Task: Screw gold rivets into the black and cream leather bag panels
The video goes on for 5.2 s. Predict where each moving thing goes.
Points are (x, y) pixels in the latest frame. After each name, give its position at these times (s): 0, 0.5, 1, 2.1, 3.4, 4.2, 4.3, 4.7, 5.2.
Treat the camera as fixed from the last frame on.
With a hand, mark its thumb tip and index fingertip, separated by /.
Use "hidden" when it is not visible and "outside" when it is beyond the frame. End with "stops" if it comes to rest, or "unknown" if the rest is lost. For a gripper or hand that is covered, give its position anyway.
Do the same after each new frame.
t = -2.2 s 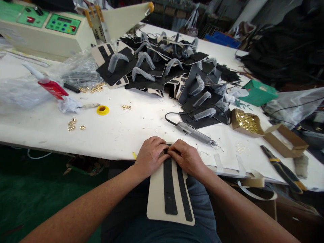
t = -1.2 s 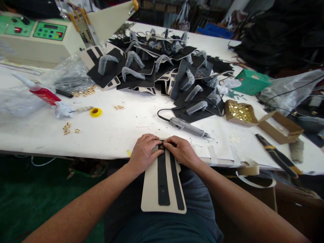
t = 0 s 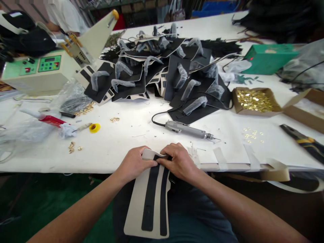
black and cream leather bag panel: (150, 194) (152, 183) (146, 186) (140, 188) (159, 189) (161, 190) (162, 190) (161, 189) (161, 187)
gold rivet fitting: hidden (160, 152) (158, 153) (150, 168) (162, 172) (160, 176) (159, 177) (160, 176) (161, 173)
left hand: (155, 161)/(153, 158) (155, 160)/(155, 161) (149, 165)/(153, 167) (144, 176)/(147, 178) (155, 188)/(154, 188) (156, 189)/(156, 188) (156, 189)/(156, 188) (155, 183)/(158, 186) (154, 180)/(157, 185)
right hand: (158, 160)/(162, 158) (160, 161)/(162, 164) (160, 152)/(154, 149) (151, 169)/(153, 169) (162, 176)/(166, 174) (162, 175)/(162, 177) (162, 175)/(160, 179) (163, 175)/(160, 178) (164, 173)/(165, 169)

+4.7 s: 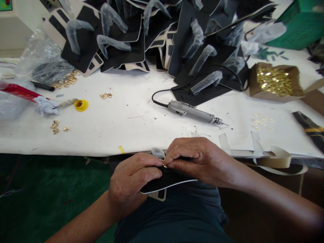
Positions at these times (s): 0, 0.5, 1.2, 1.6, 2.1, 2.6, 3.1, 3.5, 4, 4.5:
black and cream leather bag panel: (166, 180) (166, 178) (162, 175) (163, 174) (164, 172) (164, 173) (162, 164) (151, 174) (154, 168) (157, 165)
gold rivet fitting: (165, 165) (166, 162) (163, 158) (164, 159) (166, 159) (167, 160) (165, 149) hidden hidden hidden
left hand: (158, 173)/(162, 176) (158, 170)/(162, 176) (159, 168)/(162, 171) (161, 166)/(164, 170) (154, 166)/(163, 169) (158, 167)/(165, 170) (160, 152)/(163, 153) (157, 139)/(158, 132) (154, 140)/(153, 133) (151, 140)/(148, 135)
right hand: (169, 164)/(165, 168) (169, 162)/(171, 158) (171, 180)/(165, 161) (171, 168)/(163, 161) (174, 165)/(162, 161) (178, 162)/(164, 157) (171, 152)/(166, 150) (161, 137)/(162, 138) (157, 137)/(159, 139) (156, 137)/(159, 139)

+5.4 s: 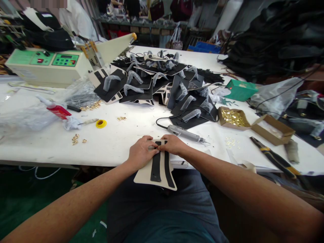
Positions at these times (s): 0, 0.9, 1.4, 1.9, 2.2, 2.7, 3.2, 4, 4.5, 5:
black and cream leather bag panel: (157, 166) (159, 165) (160, 168) (160, 171) (159, 171) (159, 171) (159, 171) (159, 170) (165, 161) (162, 168)
grey electric screwdriver: (185, 134) (183, 132) (187, 115) (176, 120) (175, 121) (174, 122) (173, 122) (164, 125) (174, 122) (187, 135)
left hand: (157, 149)/(158, 148) (157, 149)/(157, 147) (157, 150)/(157, 146) (156, 149)/(156, 146) (157, 149)/(156, 146) (157, 148)/(156, 146) (157, 148)/(156, 145) (156, 148)/(155, 142) (160, 151)/(155, 142) (144, 162)/(136, 157)
right hand: (159, 148)/(160, 145) (183, 136)/(184, 130) (185, 120)/(177, 121) (156, 126)/(161, 134) (154, 129)/(159, 135) (153, 130)/(158, 135) (151, 132)/(156, 136) (146, 134)/(155, 140) (173, 129)/(176, 126) (202, 157)/(194, 150)

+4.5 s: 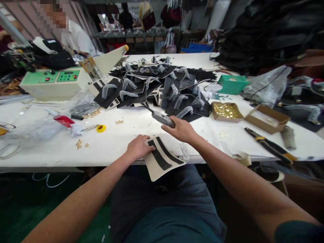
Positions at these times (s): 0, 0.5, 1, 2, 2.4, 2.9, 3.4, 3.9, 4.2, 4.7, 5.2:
black and cream leather bag panel: (160, 157) (155, 161) (125, 184) (78, 201) (69, 181) (102, 189) (146, 181) (154, 186) (153, 187) (149, 187) (149, 184)
grey electric screwdriver: (165, 120) (181, 132) stops
gold rivet fitting: (87, 144) (87, 144) (87, 144) (85, 143) (86, 143) (124, 152) (157, 155) (160, 173) (155, 176) (152, 177) (149, 175)
left hand: (154, 148)/(150, 140) (137, 157)/(131, 153) (109, 190)/(90, 178) (63, 183)/(74, 178) (61, 194)/(62, 187) (90, 200)/(100, 195) (129, 190)/(139, 183) (143, 189)/(151, 182) (143, 188)/(150, 182) (139, 187)/(147, 181) (135, 186)/(143, 179)
right hand: (163, 126)/(167, 124) (189, 148)/(184, 143) (134, 175)/(131, 178) (81, 145)/(86, 143) (83, 144)/(84, 143) (120, 153)/(122, 151) (159, 155)/(157, 151) (164, 174)/(161, 173) (157, 176)/(154, 176) (151, 177)/(151, 177) (156, 199)/(148, 178)

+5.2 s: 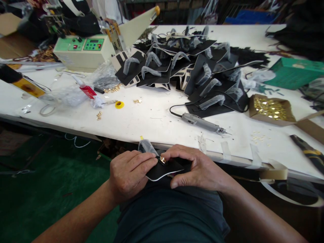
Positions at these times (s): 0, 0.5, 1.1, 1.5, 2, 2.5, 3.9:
black and cream leather bag panel: (162, 168) (163, 160) (155, 165) (157, 159) (160, 151) (160, 149) (171, 141)
left hand: (147, 165)/(157, 162) (158, 159)/(164, 156) (166, 149)/(164, 150) (168, 137)/(164, 137) (171, 129)/(169, 128) (166, 129)/(163, 123) (169, 133)/(172, 129)
right hand: (169, 185)/(163, 162) (170, 160)/(161, 156) (172, 148)/(172, 154) (170, 134)/(174, 139) (173, 127)/(174, 130) (171, 127)/(172, 131) (174, 128)/(173, 120)

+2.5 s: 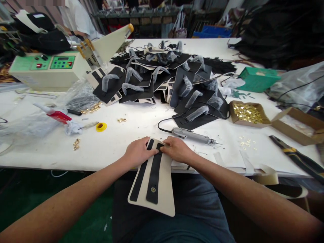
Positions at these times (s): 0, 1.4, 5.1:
black and cream leather bag panel: (153, 176) (163, 163) (163, 153)
left hand: (156, 151)/(152, 144) (160, 154)/(162, 150) (157, 153)/(161, 148)
right hand: (161, 148)/(163, 151) (164, 148)/(162, 138) unknown

